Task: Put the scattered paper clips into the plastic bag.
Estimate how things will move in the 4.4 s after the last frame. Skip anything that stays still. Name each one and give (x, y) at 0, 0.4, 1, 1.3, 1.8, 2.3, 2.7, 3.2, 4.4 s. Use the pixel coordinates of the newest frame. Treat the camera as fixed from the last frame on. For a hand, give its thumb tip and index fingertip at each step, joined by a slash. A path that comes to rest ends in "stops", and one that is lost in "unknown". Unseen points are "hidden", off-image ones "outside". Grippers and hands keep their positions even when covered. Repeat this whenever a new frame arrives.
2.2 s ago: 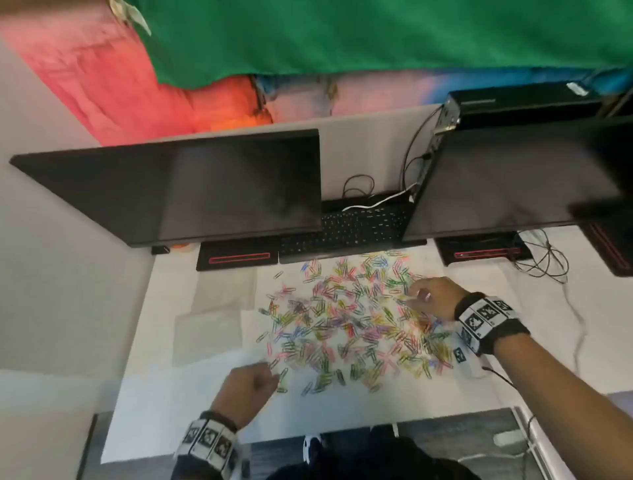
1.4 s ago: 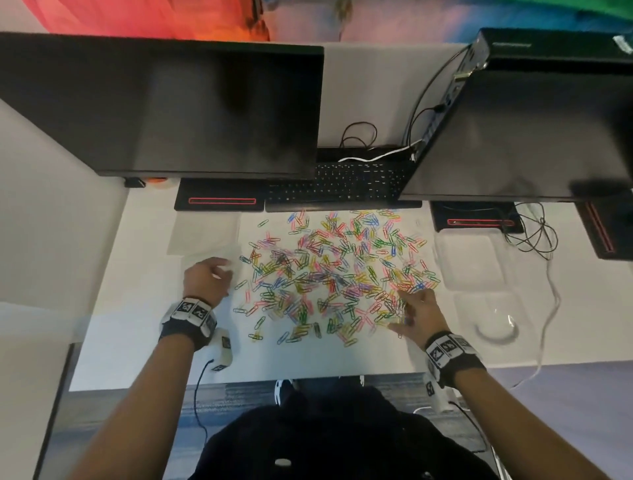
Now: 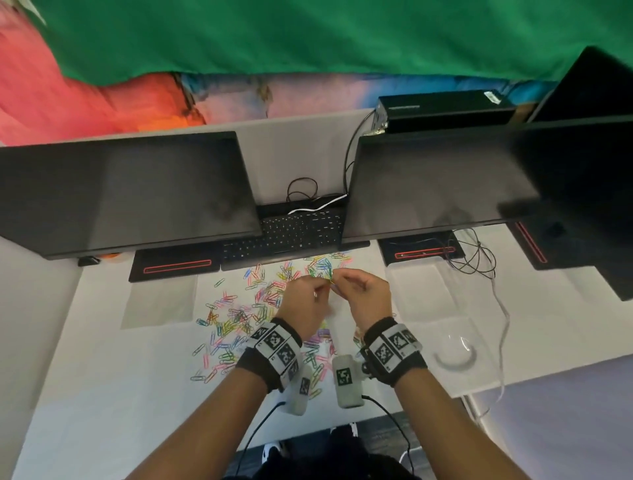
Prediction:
small clear plastic bag: (334, 309) (329, 311) (324, 293) (312, 291) (308, 310) (308, 314) (325, 315) (325, 315) (308, 309)
left hand: (324, 286)/(327, 302) (324, 277)/(335, 277) (313, 279)/(322, 282) (297, 275)/(305, 280) (295, 294)/(301, 294) (299, 297)/(305, 298) (321, 298)/(324, 307) (324, 292)/(333, 293) (298, 292)/(305, 291)
right hand: (336, 279)/(336, 272) (333, 280)/(332, 277) (344, 283)/(335, 277) (399, 369)/(404, 335) (362, 321)/(367, 299) (370, 323)/(369, 321) (342, 297)/(336, 290) (326, 304)/(319, 301) (352, 367)/(365, 327)

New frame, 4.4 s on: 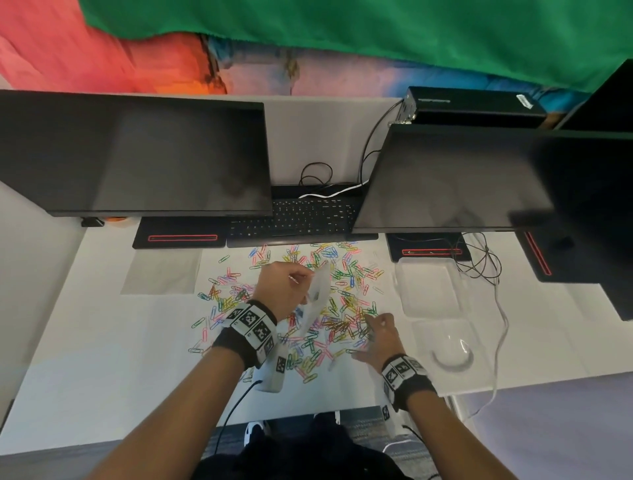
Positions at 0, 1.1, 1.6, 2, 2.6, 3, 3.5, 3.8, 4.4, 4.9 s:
small clear plastic bag: (318, 294) (328, 299) (325, 307) (309, 287) (298, 298) (306, 303) (320, 307) (323, 306) (318, 303) (306, 291)
left hand: (307, 276)/(314, 276) (325, 283)/(329, 282) (323, 284)/(331, 281) (294, 270)/(303, 267) (284, 282)/(292, 280) (295, 285)/(302, 283) (320, 285)/(329, 284) (321, 281)/(331, 282) (314, 277)/(323, 276) (292, 273)/(301, 272)
right hand: (350, 356)/(365, 318) (344, 288)/(339, 282) (333, 296)/(319, 294) (367, 357)/(371, 320) (343, 329)/(337, 326) (349, 292)/(349, 287) (324, 295)/(321, 299) (331, 289)/(327, 291) (334, 287)/(323, 283) (353, 352)/(368, 314)

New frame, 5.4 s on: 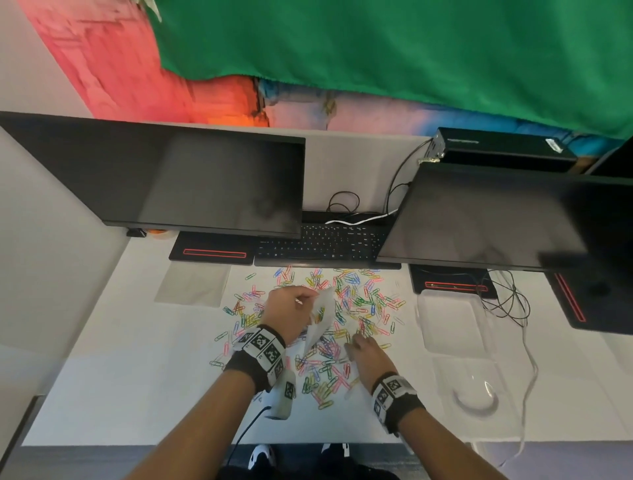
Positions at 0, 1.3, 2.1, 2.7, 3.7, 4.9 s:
small clear plastic bag: (320, 317) (352, 308) (315, 271) (332, 279) (353, 285) (326, 285)
left hand: (309, 298)/(318, 298) (335, 290)/(342, 289) (307, 258)/(311, 258) (325, 265)/(331, 266) (333, 264)/(343, 265) (314, 277)/(322, 274)
right hand: (363, 357)/(347, 341) (376, 291)/(373, 285) (353, 293)/(353, 281) (373, 269)/(370, 266) (354, 273)/(345, 265) (373, 290)/(372, 282)

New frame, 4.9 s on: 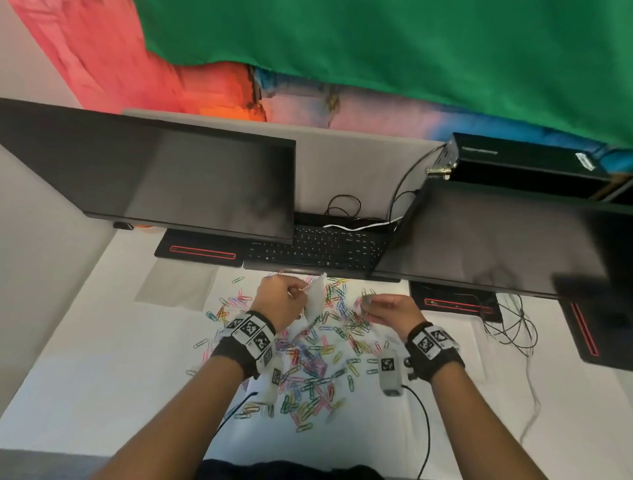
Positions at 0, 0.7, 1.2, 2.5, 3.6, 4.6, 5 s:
small clear plastic bag: (313, 302) (326, 316) (300, 283) (331, 319) (318, 305) (329, 317) (326, 323)
left hand: (299, 292)/(309, 289) (325, 292)/(332, 291) (289, 269)/(299, 267) (332, 292)/(340, 293) (306, 290)/(313, 290) (326, 299)/(334, 300) (323, 299)/(332, 298)
right hand: (365, 309)/(365, 299) (336, 304)/(325, 302) (361, 309)/(359, 289) (344, 302)/(333, 299) (369, 339)/(356, 326) (338, 307)/(337, 304) (338, 306)/(328, 299)

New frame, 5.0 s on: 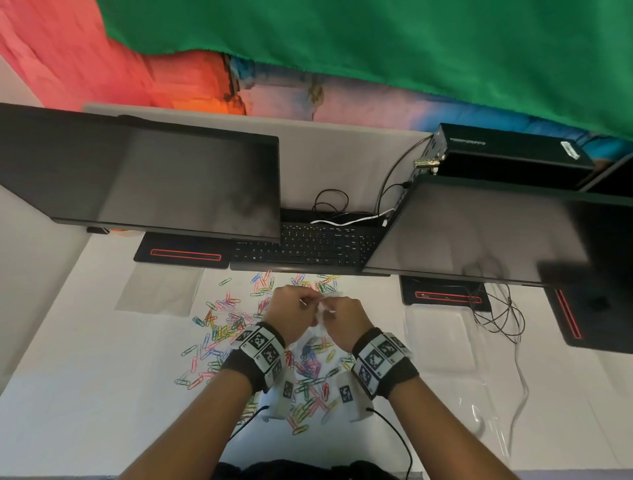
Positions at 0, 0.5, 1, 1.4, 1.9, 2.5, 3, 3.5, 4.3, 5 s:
small clear plastic bag: (318, 325) (302, 298) (293, 310) (292, 313) (314, 323) (310, 305) (292, 300) (298, 304) (309, 310) (310, 309)
left hand: (315, 300)/(324, 299) (289, 285)/(299, 286) (279, 294)/(289, 292) (280, 297)/(288, 296) (311, 299)/(321, 299) (295, 287)/(305, 288) (280, 284)/(290, 285) (284, 289)/(295, 288) (300, 298)/(309, 296) (295, 297)/(305, 296)
right hand: (330, 307)/(319, 300) (363, 360)/(376, 316) (350, 331)/(334, 307) (355, 322)/(353, 321) (323, 311)/(314, 305) (361, 308)/(359, 295) (335, 342)/(342, 309) (356, 322)/(354, 322) (312, 312)/(310, 301) (349, 323)/(341, 311)

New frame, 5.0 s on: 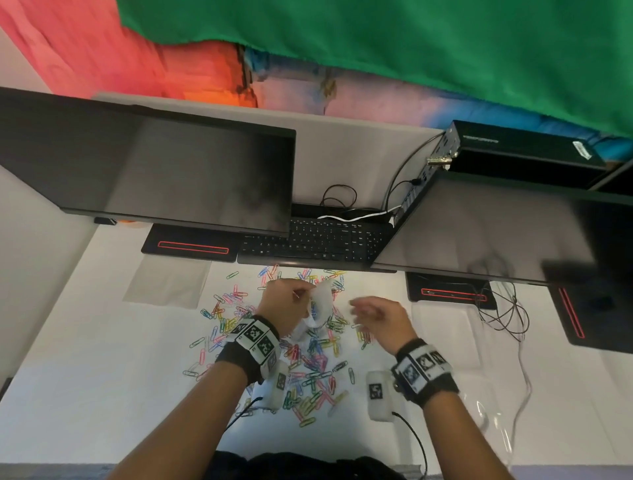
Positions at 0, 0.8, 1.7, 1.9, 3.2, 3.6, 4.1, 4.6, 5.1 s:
small clear plastic bag: (319, 304) (307, 304) (313, 304) (316, 304) (305, 308) (281, 278) (267, 288) (287, 294) (306, 301)
left hand: (306, 291)/(315, 290) (292, 288)/(303, 287) (298, 292)/(308, 291) (302, 292)/(312, 291) (301, 286)/(311, 284) (271, 260)/(280, 261) (257, 270)/(265, 269) (275, 281)/(288, 279) (301, 283)/(309, 281)
right hand: (358, 318)/(350, 306) (376, 335)/(379, 318) (360, 339)/(353, 339) (356, 336)/(355, 331) (312, 300)/(304, 307) (340, 290)/(349, 273) (331, 292)/(323, 288) (328, 276)/(324, 272) (307, 292)/(301, 296)

